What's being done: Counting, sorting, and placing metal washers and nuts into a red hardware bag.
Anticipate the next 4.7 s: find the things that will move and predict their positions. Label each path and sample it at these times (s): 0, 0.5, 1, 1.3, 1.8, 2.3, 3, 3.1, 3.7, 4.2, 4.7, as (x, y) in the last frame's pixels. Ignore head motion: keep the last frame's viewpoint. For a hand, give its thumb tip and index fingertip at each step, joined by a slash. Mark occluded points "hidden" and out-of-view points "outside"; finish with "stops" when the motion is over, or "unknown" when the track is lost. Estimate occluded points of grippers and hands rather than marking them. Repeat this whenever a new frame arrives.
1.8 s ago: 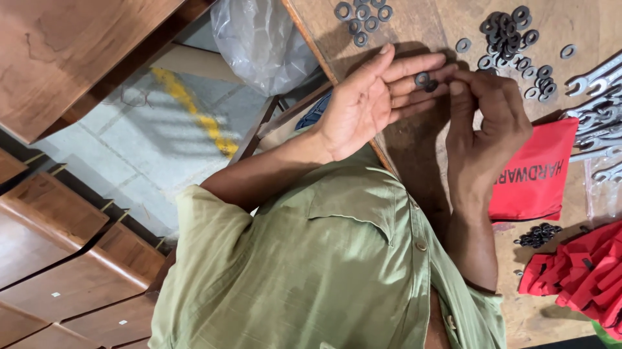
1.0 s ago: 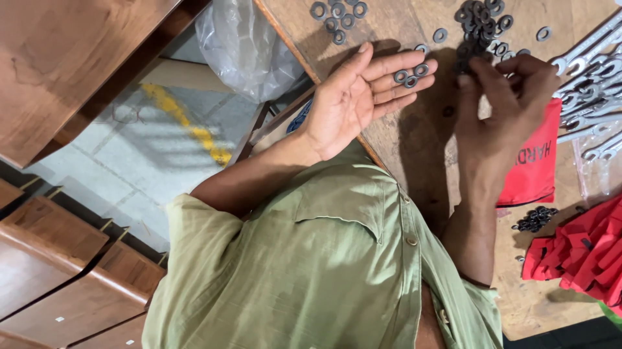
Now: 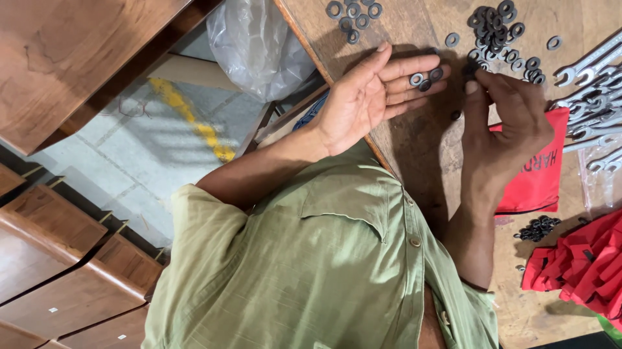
handful of dark metal washers: (426, 80) (425, 80) (421, 78) (424, 76) (424, 73) (416, 73) (416, 74) (415, 75) (422, 73) (413, 76) (411, 75)
left hand: (381, 45)/(435, 64) (380, 45)/(436, 69) (374, 44)/(430, 64) (377, 44)/(433, 63) (374, 40)/(432, 58) (364, 40)/(425, 56) (365, 42)/(425, 57) (366, 43)/(424, 59) (361, 41)/(427, 59) (356, 42)/(422, 56) (354, 42)/(422, 57)
right hand: (474, 89)/(480, 72) (465, 77)/(471, 60) (472, 88)/(484, 69) (467, 85)/(475, 79) (437, 101)/(442, 90) (478, 83)/(491, 67) (472, 88)/(482, 76) (471, 80)/(485, 70) (411, 106)/(415, 94) (462, 107)/(473, 97) (478, 57)/(498, 47)

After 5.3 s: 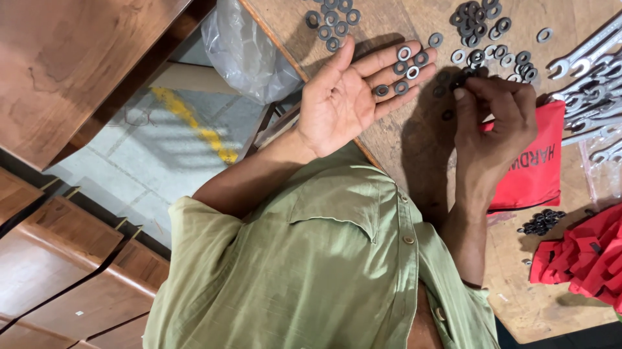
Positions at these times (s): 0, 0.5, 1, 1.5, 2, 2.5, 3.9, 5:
right hand: (466, 96)/(472, 88) (465, 95)/(466, 74) (458, 81)/(466, 64) (440, 81)/(443, 81) (457, 84)/(455, 93) (499, 84)/(500, 74) (437, 87)/(437, 78) (519, 86)/(519, 77)

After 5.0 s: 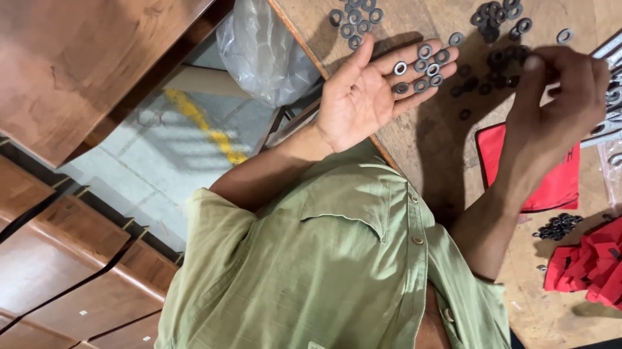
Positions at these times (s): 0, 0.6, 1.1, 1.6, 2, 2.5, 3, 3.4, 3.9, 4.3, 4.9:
handful of dark metal washers: (421, 70) (419, 66) (418, 67) (419, 65) (424, 63) (422, 63) (419, 70) (423, 71) (433, 77) (442, 82) (453, 89)
left hand: (364, 35)/(434, 52) (361, 33)/(431, 50) (361, 36)/(430, 49) (361, 37)/(423, 45) (366, 31)/(437, 50) (364, 28)/(436, 44) (369, 33)/(433, 51) (382, 34)/(436, 56) (396, 38)/(446, 65) (410, 39)/(458, 70) (427, 41)/(476, 71)
right hand: (536, 81)/(535, 71) (426, 114)/(432, 88) (419, 99)/(435, 69) (406, 94)/(430, 55) (394, 105)/(411, 70) (412, 124)/(429, 100) (457, 157)/(462, 151) (447, 161)/(454, 154) (446, 161)/(454, 154) (453, 164)/(460, 156) (460, 167)/(463, 157)

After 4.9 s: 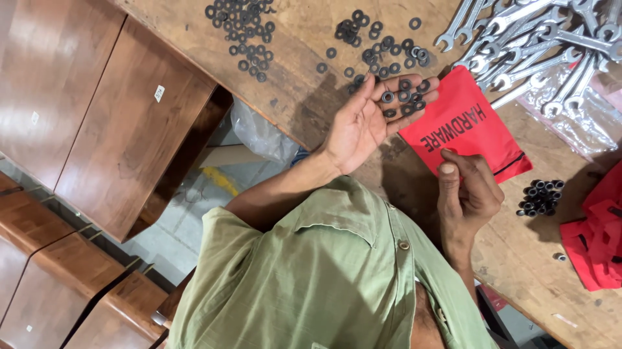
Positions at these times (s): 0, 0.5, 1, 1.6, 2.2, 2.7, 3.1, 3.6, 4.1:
handful of dark metal washers: (404, 98) (414, 99) (419, 102) (427, 104) (440, 117) (463, 127) (469, 141) (464, 165) (517, 210)
red HARDWARE zip bag: (462, 131) (462, 131) (462, 131) (462, 131) (462, 131) (462, 131) (462, 131) (462, 131) (486, 137)
left hand: (366, 72)/(418, 79) (376, 68)/(427, 84) (383, 70)/(435, 85) (391, 73)/(440, 93) (411, 80)/(455, 105) (440, 94)/(469, 121) (463, 117)/(490, 141) (468, 131)/(488, 134) (485, 175)/(488, 163)
right hand: (448, 160)/(450, 152) (467, 167)/(459, 159) (468, 164)/(460, 157) (471, 160)/(462, 153) (522, 152)/(499, 108) (515, 137)/(491, 110) (502, 131)/(481, 101) (508, 154)/(484, 137) (559, 201)/(518, 184)

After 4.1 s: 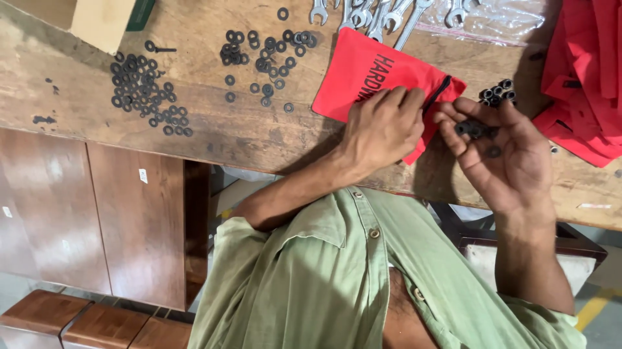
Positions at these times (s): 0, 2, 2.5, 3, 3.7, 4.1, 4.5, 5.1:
red HARDWARE zip bag: (384, 85) (404, 76) (332, 41) (365, 86) (382, 34) outside outside outside
left hand: (420, 115)/(414, 104) (395, 72)/(394, 67) (403, 66)/(396, 42) (400, 76)/(404, 46) (357, 70)/(343, 40) (336, 73)/(320, 47) (347, 81)/(337, 62) (352, 78)/(347, 60)

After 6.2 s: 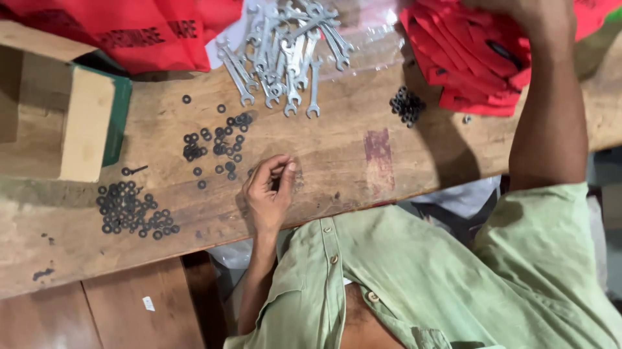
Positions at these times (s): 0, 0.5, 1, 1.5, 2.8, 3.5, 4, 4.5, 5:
red HARDWARE zip bag: hidden hidden (468, 39) (309, 137) (297, 117) (303, 110) (330, 108) (306, 92) (285, 74)
silver open-end wrench: hidden hidden hidden hidden (279, 44) (341, 129) hidden hidden hidden
small dark metal nuts: hidden hidden hidden hidden hidden hidden hidden (409, 87) (381, 84)
left hand: (293, 166)/(286, 159) (297, 169)/(289, 159) (287, 163)/(283, 154) (330, 186)/(320, 164) (309, 159)/(306, 151) (303, 134)/(298, 126) (330, 124)/(327, 115) (358, 119)/(357, 107) (351, 76)/(374, 85)

